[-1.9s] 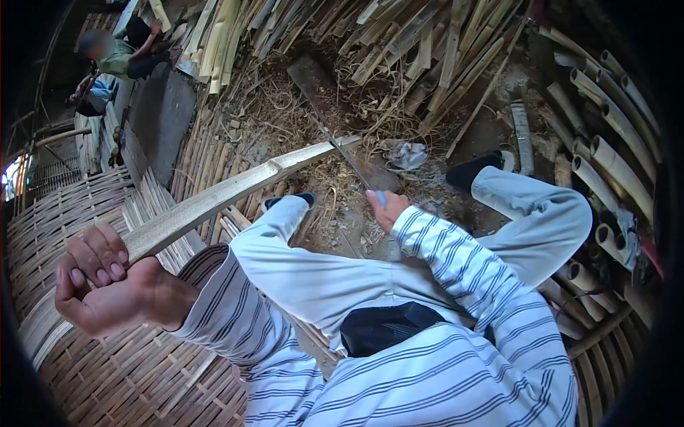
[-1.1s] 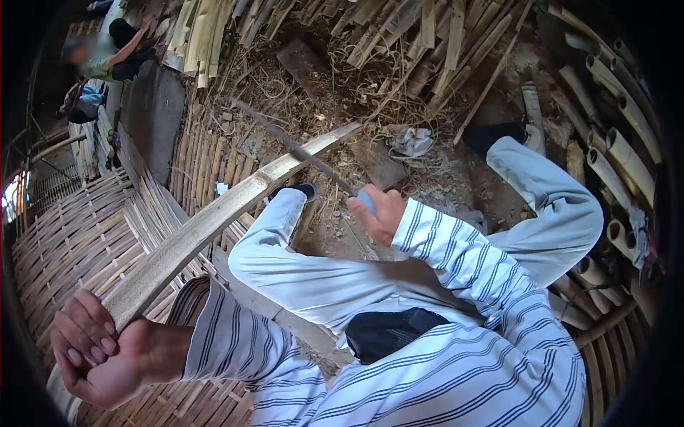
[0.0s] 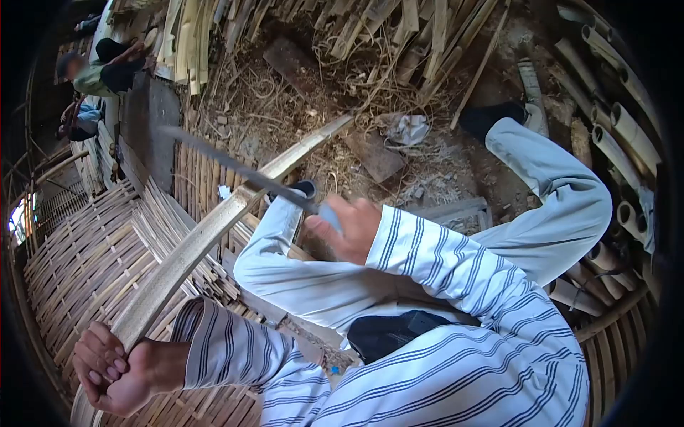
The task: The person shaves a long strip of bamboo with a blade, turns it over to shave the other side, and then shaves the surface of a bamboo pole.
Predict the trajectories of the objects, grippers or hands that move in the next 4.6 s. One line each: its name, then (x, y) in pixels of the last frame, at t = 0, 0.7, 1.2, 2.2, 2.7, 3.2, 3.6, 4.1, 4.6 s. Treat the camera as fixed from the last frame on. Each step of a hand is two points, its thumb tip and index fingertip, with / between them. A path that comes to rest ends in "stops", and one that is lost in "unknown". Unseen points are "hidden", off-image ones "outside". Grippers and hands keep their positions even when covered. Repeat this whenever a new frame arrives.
long bamboo strip: (195, 248) (190, 253) (190, 256) (181, 268) (171, 278) (164, 294) (181, 272) (166, 249) (177, 258)
machete with blue handle: (256, 177) (313, 150) (304, 153) (324, 143) (323, 150) (307, 163) (360, 141) (358, 137) (346, 142)
left hand: (83, 375)/(104, 384) (87, 369)/(111, 384) (90, 373)/(110, 381) (91, 371)/(109, 379) (90, 367)/(106, 376) (90, 376)/(112, 387) (92, 368)/(111, 375) (73, 336)/(89, 349) (80, 352)/(98, 363)
right hand: (315, 220)/(337, 215) (339, 187)/(354, 189) (337, 189)/(355, 191) (350, 176)/(367, 179) (347, 190)/(365, 192) (337, 200)/(352, 201) (381, 167)/(395, 173) (379, 169)/(393, 168) (374, 183)/(378, 174)

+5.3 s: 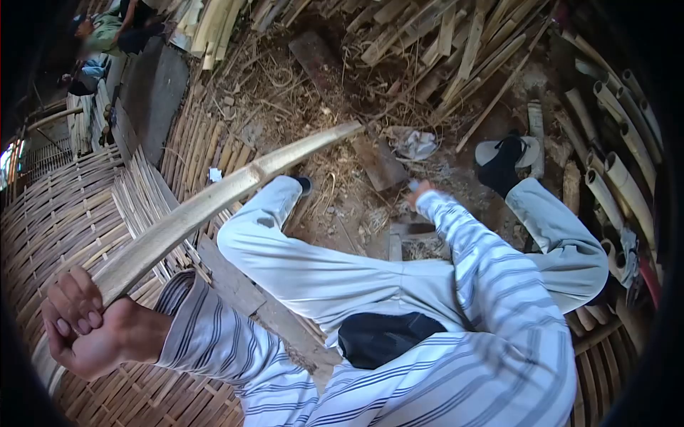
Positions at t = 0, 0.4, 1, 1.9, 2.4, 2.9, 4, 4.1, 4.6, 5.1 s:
long bamboo strip: (184, 221) (186, 230) (174, 240) (174, 241) (149, 218) (156, 196) (163, 199) (167, 197) (162, 187) (152, 195)
machete with blue handle: (383, 152) (369, 120) (380, 143) (382, 141) (369, 120) (366, 122) (375, 85) (370, 74) (368, 116) (365, 125)
left hand: (51, 318)/(68, 335) (45, 337)/(70, 351) (43, 332)/(67, 353) (51, 328)/(74, 345) (45, 303)/(65, 320) (35, 292)/(54, 312) (48, 287)/(63, 306) (50, 288)/(64, 307) (40, 276)/(56, 298) (40, 280)/(56, 302)
right hand: (410, 194)/(421, 186) (388, 171)/(398, 158) (402, 181)/(412, 173) (404, 171)/(414, 168) (389, 155)/(399, 154) (386, 149)/(398, 150) (399, 115)/(410, 117) (398, 112)/(408, 113) (388, 144)/(399, 144) (388, 149)/(403, 146)

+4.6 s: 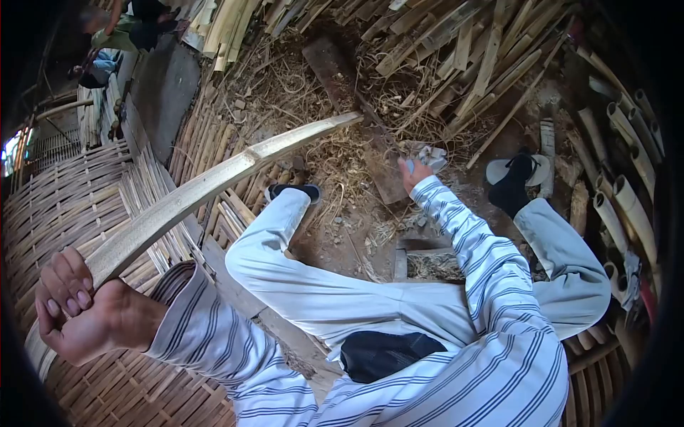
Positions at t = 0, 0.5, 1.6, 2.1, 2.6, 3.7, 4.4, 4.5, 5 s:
long bamboo strip: (171, 207) (162, 217) (172, 221) (170, 223) (177, 219) (177, 226) (165, 238) (161, 241) (140, 262)
machete with blue handle: (382, 128) (379, 137) (373, 125) (355, 94) (371, 134) (373, 106) (368, 103) (375, 143) (377, 135)
left hand: (48, 296)/(65, 317) (48, 301)/(65, 322) (58, 305)/(77, 328) (58, 310)/(76, 326) (65, 303)/(80, 319) (63, 308)/(81, 327) (65, 313)/(84, 329) (61, 314)/(82, 330) (53, 325)/(72, 331)
right hand: (401, 158)/(412, 158) (400, 164)/(416, 160) (390, 160)/(398, 163) (374, 153)/(386, 137) (393, 169)/(403, 164) (396, 161)/(404, 159) (389, 163)/(396, 162) (393, 180)/(408, 175) (391, 173)/(402, 175)

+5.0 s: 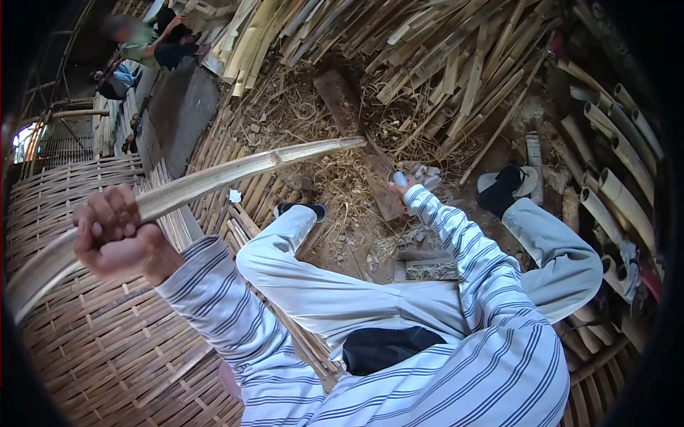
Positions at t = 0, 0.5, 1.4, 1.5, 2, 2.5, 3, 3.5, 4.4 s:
long bamboo strip: (187, 189) (150, 194) (75, 183) (66, 179) (62, 188) (181, 203) (200, 191) (181, 182) (189, 159)
machete with blue handle: (377, 152) (363, 103) (306, 144) (290, 144) (288, 156) (301, 151) (318, 145) (342, 152) (293, 109)
left hand: (83, 220)/(97, 236) (74, 177)/(90, 204) (70, 156)/(116, 170) (73, 153)/(118, 168) (72, 152)/(107, 171) (74, 139)/(100, 173) (69, 113)/(94, 129) (73, 129)/(93, 162) (87, 102)/(107, 142)
right hand: (389, 184)/(400, 187) (391, 184)/(403, 167) (353, 200)/(365, 197) (340, 198)/(357, 198) (331, 206)/(349, 200) (343, 193)/(360, 190) (345, 182)/(362, 179) (372, 197)/(383, 193) (340, 182)/(353, 187)

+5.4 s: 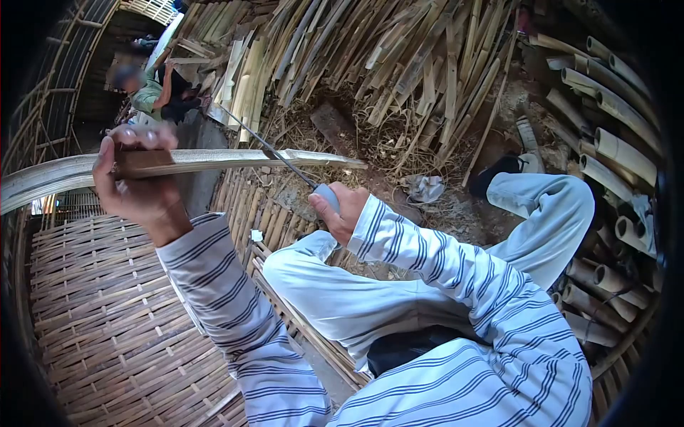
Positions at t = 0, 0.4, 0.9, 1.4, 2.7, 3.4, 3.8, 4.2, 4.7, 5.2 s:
long bamboo strip: (192, 160) (200, 163) (205, 177) (203, 193) (185, 219) (203, 224) (185, 208) (192, 197) (213, 182) (218, 178)
machete with blue handle: (276, 154) (286, 152) (282, 156) (287, 160) (272, 173) (271, 166) (250, 167) (317, 165) (290, 161) (281, 150)
left hand: (101, 144)/(126, 136) (123, 143)/(136, 169) (126, 161)/(143, 185) (121, 184)/(141, 201) (100, 171)/(133, 193) (106, 176)/(144, 184) (122, 188)/(138, 206) (123, 180)/(141, 194) (124, 173)/(143, 192) (129, 178)/(144, 193)
right hand: (315, 198)/(331, 200) (321, 192)/(339, 195) (322, 193)/(341, 196) (325, 198)/(343, 200) (298, 201)/(318, 205) (296, 197)/(316, 205) (289, 201)/(313, 196) (346, 200)/(362, 204) (312, 200)/(334, 198) (311, 197)/(326, 198)

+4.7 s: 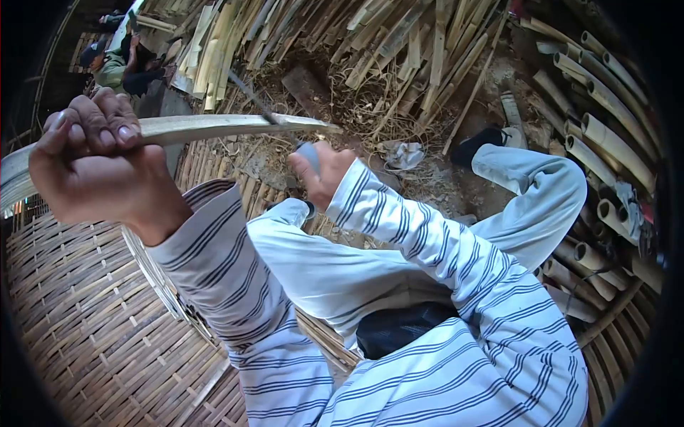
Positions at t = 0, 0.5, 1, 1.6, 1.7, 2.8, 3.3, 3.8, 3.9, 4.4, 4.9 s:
long bamboo strip: (176, 129) (183, 123) (183, 152) (182, 150) (178, 149) (196, 166) (217, 146) (193, 163) (195, 164) (205, 160) (204, 147)
machete with blue handle: (269, 115) (260, 102) (222, 132) (259, 122) (262, 122) (283, 124) (281, 122) (242, 133) (252, 129) (303, 125) (285, 129)
left hand: (55, 126)/(80, 152) (58, 131)/(79, 153) (60, 186)/(80, 207) (68, 196)/(88, 213) (69, 202)/(91, 216) (97, 263)/(108, 259) (90, 234)/(100, 234) (74, 228)/(90, 233) (81, 236)/(93, 238) (78, 240)/(89, 242) (70, 195)/(79, 213)
right hand: (296, 161)/(319, 160) (296, 157)/(312, 159) (286, 189)/(309, 181) (318, 172)/(339, 170) (319, 175)/(340, 170) (318, 174)/(338, 165) (328, 172)/(344, 170) (303, 185)/(325, 174) (311, 181)/(333, 173) (332, 167)/(344, 168) (328, 164)/(339, 160)

